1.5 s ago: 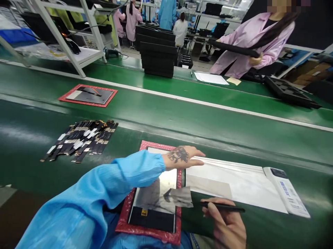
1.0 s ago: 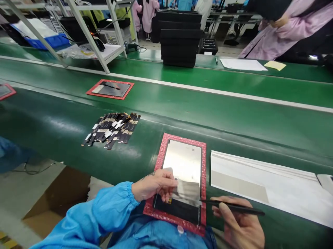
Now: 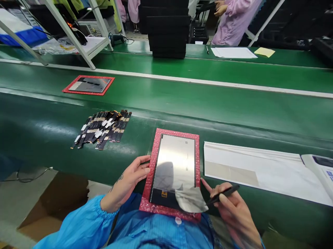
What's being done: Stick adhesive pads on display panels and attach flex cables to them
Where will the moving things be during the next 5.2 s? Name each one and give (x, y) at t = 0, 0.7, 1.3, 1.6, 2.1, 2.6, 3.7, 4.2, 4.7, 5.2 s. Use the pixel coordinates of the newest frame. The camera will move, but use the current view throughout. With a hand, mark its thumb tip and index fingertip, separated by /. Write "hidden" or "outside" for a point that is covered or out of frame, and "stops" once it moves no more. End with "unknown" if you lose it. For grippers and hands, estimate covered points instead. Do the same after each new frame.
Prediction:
display panel on red bubble wrap: (175, 171) (176, 151) stops
gray adhesive pad: (191, 200) (181, 166) (180, 178) (183, 173) stops
black tweezers: (223, 194) (209, 162) (218, 179) (223, 182) (220, 186) (215, 187) stops
left hand: (151, 167)/(152, 158) (158, 148)/(158, 142) (172, 174)/(164, 177) (175, 168)/(167, 168) (172, 171)/(172, 157) (172, 170)/(170, 159) (169, 170)/(173, 161) stops
right hand: (218, 191)/(219, 192) (205, 160)/(206, 161) (210, 178)/(213, 177) (214, 178)/(216, 179) (208, 181)/(209, 182) (205, 183)/(205, 182) stops

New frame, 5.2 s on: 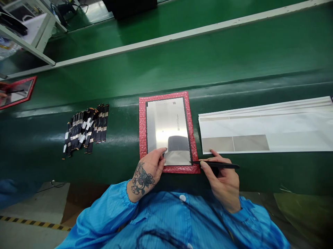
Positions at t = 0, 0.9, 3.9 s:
black tweezers: (216, 165) (216, 164) (170, 144)
left hand: (162, 159)/(166, 149) (159, 162)/(162, 153) (152, 159)/(159, 150)
right hand: (201, 162)/(203, 160) (202, 161)/(204, 160) (161, 147)/(162, 150)

